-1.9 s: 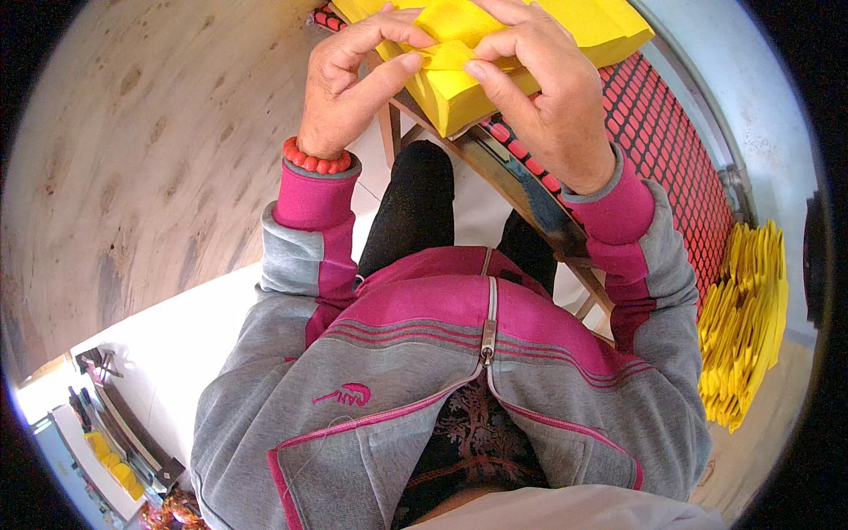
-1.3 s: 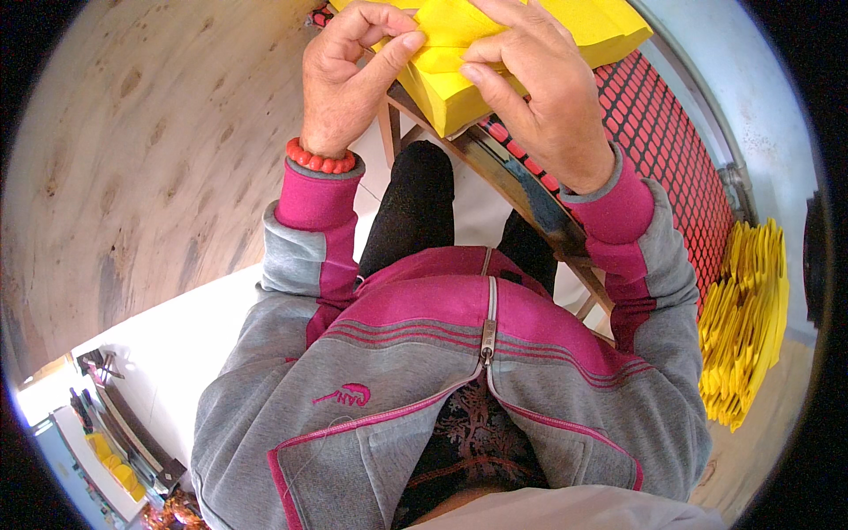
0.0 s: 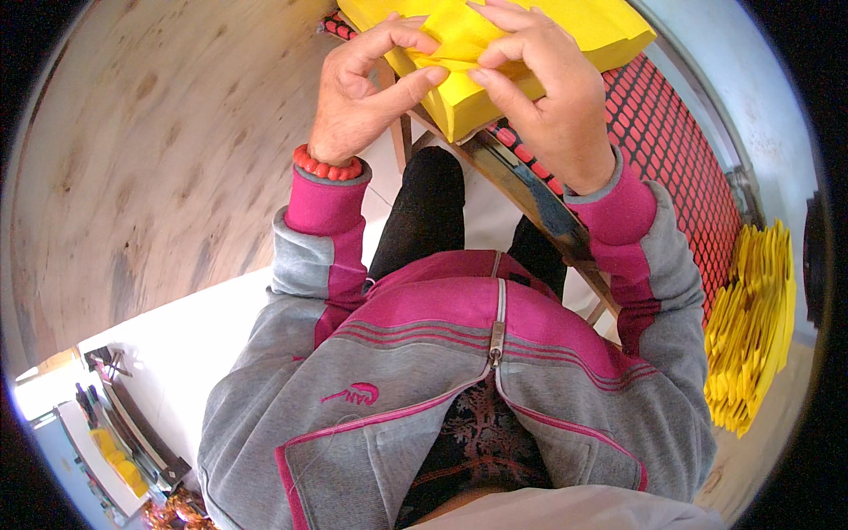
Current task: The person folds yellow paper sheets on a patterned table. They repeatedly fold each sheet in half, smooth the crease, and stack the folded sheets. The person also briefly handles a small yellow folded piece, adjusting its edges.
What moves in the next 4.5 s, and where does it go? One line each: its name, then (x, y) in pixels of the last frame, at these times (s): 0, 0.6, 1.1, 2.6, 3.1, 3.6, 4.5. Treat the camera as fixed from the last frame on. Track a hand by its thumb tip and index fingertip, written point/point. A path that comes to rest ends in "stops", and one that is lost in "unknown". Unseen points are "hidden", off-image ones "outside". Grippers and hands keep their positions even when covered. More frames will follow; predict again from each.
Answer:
thin bunch of yellow paper sheets: (482, 24) (478, 24) (443, 82) (500, 21) (492, 18) (486, 19) (474, 28)
left hand: (434, 78)/(431, 51) (429, 72)/(419, 43) (433, 47)/(424, 33) (405, 46)/(439, 43) (415, 59)/(443, 51) (411, 54)/(437, 47) (420, 54)/(417, 50)
right hand: (485, 71)/(499, 59) (487, 66)/(502, 58) (473, 246)/(478, 232) (478, 98)/(467, 78) (478, 92)/(467, 71) (472, 89)/(469, 74) (472, 77)/(477, 58)

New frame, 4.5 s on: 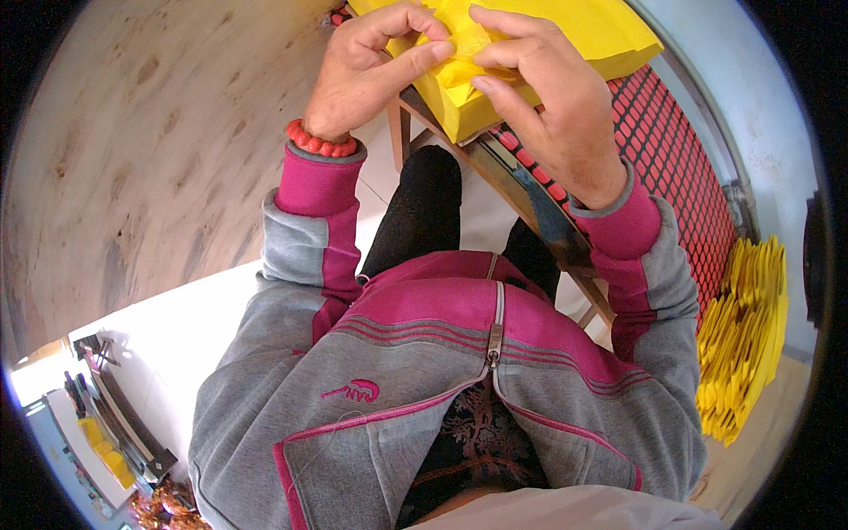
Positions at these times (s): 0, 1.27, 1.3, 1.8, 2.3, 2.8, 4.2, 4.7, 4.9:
thin bunch of yellow paper sheets: (488, 30) (482, 33) (482, 33) (481, 36) (484, 33) (485, 35) (446, 83) (505, 46) (511, 35)
left hand: (429, 52)/(426, 48) (441, 53)/(434, 51) (440, 52)/(433, 49) (431, 65)/(434, 43) (442, 53)/(436, 49) (440, 52)/(436, 47) (432, 17)/(416, 15) (422, 38)/(423, 36) (415, 46)/(436, 46)
right hand: (483, 79)/(490, 60) (482, 81)/(498, 69) (482, 82)/(497, 71) (484, 81)/(494, 63) (481, 78)/(495, 64) (483, 80)/(497, 66) (533, 199)/(542, 189) (519, 223)/(531, 219) (507, 225)/(516, 213)

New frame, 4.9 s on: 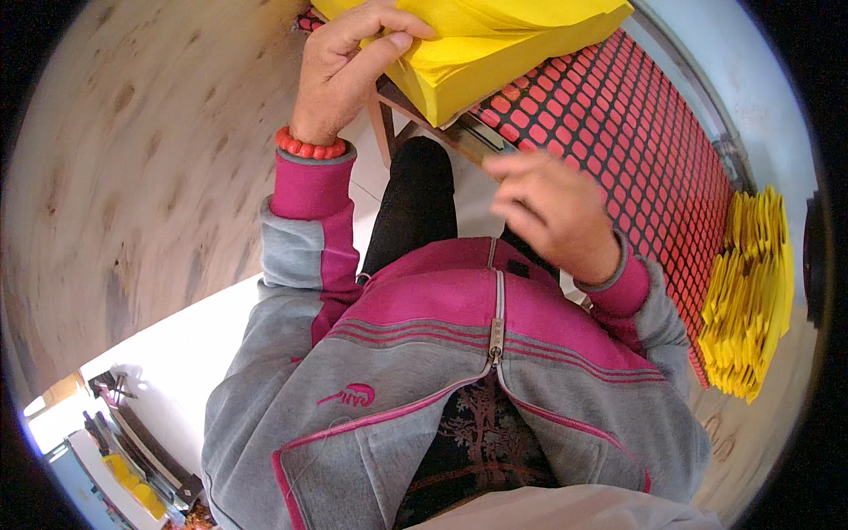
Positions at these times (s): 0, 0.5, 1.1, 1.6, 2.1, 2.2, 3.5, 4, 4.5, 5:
thin bunch of yellow paper sheets: (477, 13) (445, 18) (449, 10) (451, 14) (449, 15) (449, 15) (445, 13) (442, 10) outside outside
left hand: (383, 37)/(404, 34) (389, 45)/(412, 38) (395, 38)/(397, 26) (406, 33)/(397, 28) (377, 43)/(389, 28) (378, 45)/(389, 28) (394, 49)/(396, 37) (416, 42)/(410, 6) (436, 46)/(443, 15) (399, 29)/(440, 1)
right hand: (499, 202)/(507, 189) (452, 66)/(451, 46) (459, 58)/(471, 35) (457, 58)/(464, 44) (457, 56)/(470, 41) (456, 57)/(470, 41) (458, 43)/(470, 27) (457, 37)/(467, 24) (593, 5)/outside (587, 90)/(590, 74)

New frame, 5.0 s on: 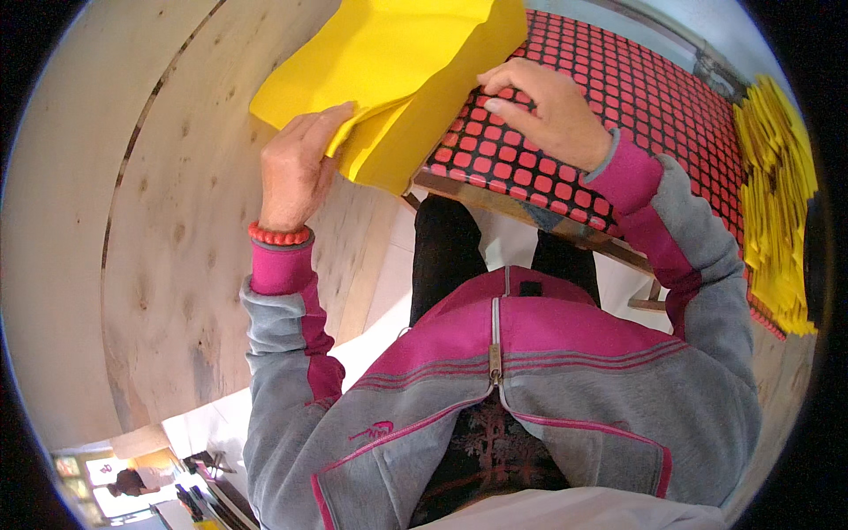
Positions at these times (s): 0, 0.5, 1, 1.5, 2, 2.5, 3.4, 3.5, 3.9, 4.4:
thin bunch of yellow paper sheets: (378, 56) (399, 18) (461, 84) (610, 120) (607, 144) (606, 155) (616, 149) (618, 152) (620, 151) (620, 142)
left hand: (335, 139)/(345, 108) (291, 78)/(295, 65) (578, 176)/(578, 171) (676, 216)/(669, 204) (619, 121)/(621, 82) (621, 134)/(622, 85) (617, 167)/(628, 121) (615, 176)/(625, 120) (619, 187)/(626, 122) (614, 175)/(620, 121)
right hand: (494, 106)/(492, 90) (469, 50)/(453, 84) (577, 45)/(560, 43) (661, 107)/(653, 105) (662, 99)/(659, 105) (658, 83)/(663, 79) (667, 122)/(674, 121) (670, 128)/(674, 132) (677, 199)/(682, 204) (680, 92)/(684, 108)

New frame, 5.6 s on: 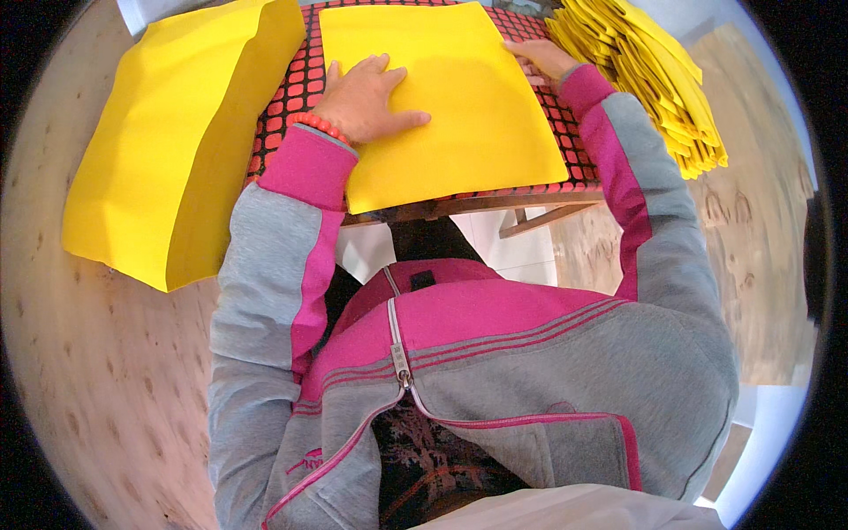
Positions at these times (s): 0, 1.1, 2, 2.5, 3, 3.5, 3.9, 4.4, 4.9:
thin bunch of yellow paper sheets: (437, 103) (445, 107) (448, 107) (446, 105) (458, 101) (455, 110) stops
left hand: (420, 123)/(397, 72) (409, 124)/(389, 69) (412, 120)/(388, 67) (409, 120)/(383, 71) (410, 117)/(385, 70) (400, 100)/(371, 73) (393, 94)/(371, 76) (393, 98)/(371, 77) (388, 102)/(371, 75)
right hand: (497, 47)/(500, 56) (528, 120)/(529, 107) (473, 37)/(475, 28) (478, 29)/(482, 25) (512, 30)/(503, 42) (516, 65)/(524, 62) (504, 28)/(503, 37) (493, 33)/(504, 41) (492, 25)/(486, 28)

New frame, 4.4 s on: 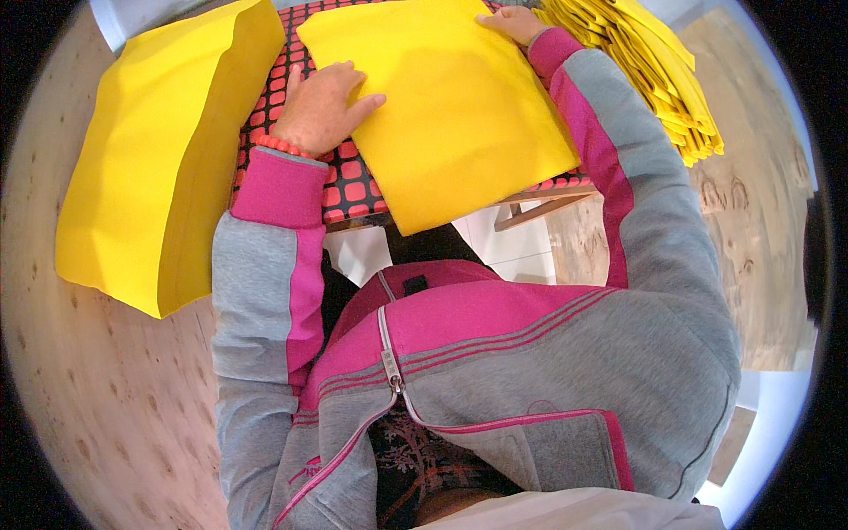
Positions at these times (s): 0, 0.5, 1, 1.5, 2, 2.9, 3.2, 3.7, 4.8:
thin bunch of yellow paper sheets: (437, 106) (442, 108) (449, 87) (425, 104) (394, 134) (436, 134) (438, 120) (434, 111) (429, 115)
left hand: (376, 101)/(353, 80) (372, 105)/(353, 78) (366, 96)/(350, 66) (437, 157)/(400, 107) (447, 171)/(439, 165) (319, 205)/(343, 179) (290, 193)/(297, 176) (285, 142)/(281, 133) (278, 143)/(259, 118)
right hand: (478, 26)/(490, 33) (476, 18)/(471, 21) (506, 26)/(500, 24) (517, 75)/(508, 71) (510, 102)/(500, 92) (550, 183)/(538, 158) (560, 162)/(550, 143) (549, 117)/(552, 116) (541, 118)/(555, 94)

